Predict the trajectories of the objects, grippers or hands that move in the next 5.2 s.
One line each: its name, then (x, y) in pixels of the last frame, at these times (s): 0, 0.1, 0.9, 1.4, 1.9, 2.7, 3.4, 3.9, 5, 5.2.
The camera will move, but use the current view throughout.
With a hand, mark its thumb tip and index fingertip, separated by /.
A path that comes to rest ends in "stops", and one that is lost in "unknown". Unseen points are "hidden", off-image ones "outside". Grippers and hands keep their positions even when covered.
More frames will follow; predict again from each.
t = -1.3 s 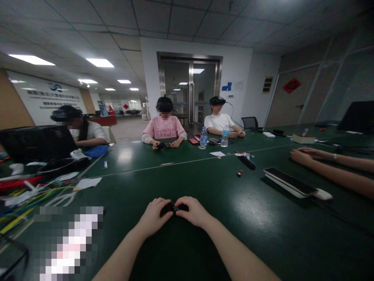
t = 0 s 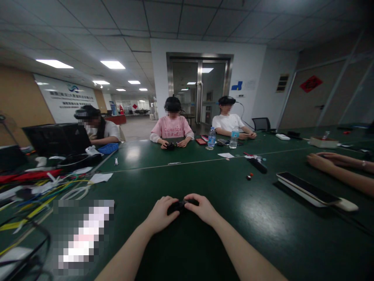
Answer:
small USB receiver: hidden (186, 198) (198, 188) (200, 186) (201, 186) (201, 186) (199, 187) (195, 191) (186, 199) hidden
right hand: (186, 205)/(184, 200) (188, 202)/(186, 197) (201, 188)/(198, 186) (203, 187)/(200, 186) (203, 187)/(201, 185) (203, 187)/(201, 184) (201, 189)/(199, 185) (197, 192)/(196, 187) (188, 203)/(187, 196) (186, 207)/(183, 201)

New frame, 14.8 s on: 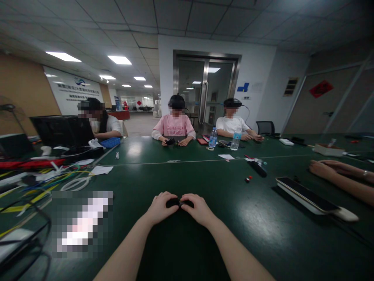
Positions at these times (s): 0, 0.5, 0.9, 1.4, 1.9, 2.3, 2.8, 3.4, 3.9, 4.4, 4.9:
small USB receiver: hidden (184, 196) (193, 189) (199, 185) stops
right hand: (183, 206)/(180, 201) (186, 198)/(184, 194) (195, 190)/(194, 184) (202, 186)/(199, 183) (202, 186)/(199, 183) (203, 186)/(200, 183) (202, 186)/(200, 183) (202, 186)/(200, 183) (201, 187)/(200, 183) stops

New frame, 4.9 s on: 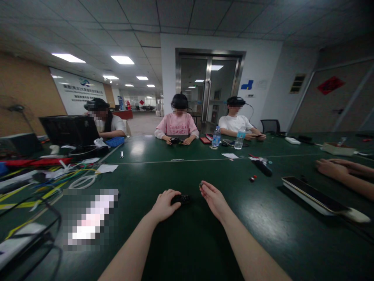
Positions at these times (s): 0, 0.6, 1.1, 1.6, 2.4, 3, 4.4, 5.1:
small USB receiver: (201, 185) (201, 185) (190, 191) hidden hidden hidden hidden hidden
right hand: (204, 186)/(202, 182) (204, 186)/(202, 182) (192, 194)/(191, 188) (186, 206)/(185, 200) (209, 182)/(206, 181) stops

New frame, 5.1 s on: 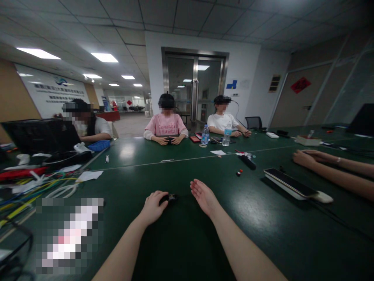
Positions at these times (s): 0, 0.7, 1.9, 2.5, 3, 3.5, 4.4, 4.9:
black wireless mouse: (168, 198) (167, 198) (168, 198) (168, 198) (168, 199) (169, 202) (176, 203) (173, 205)
right hand: (197, 182)/(195, 180) (198, 182)/(195, 180) (198, 182)/(195, 180) (198, 183)/(195, 180) (198, 183)/(195, 180) (186, 191)/(185, 185) (176, 208)/(173, 202) (177, 208)/(173, 201)

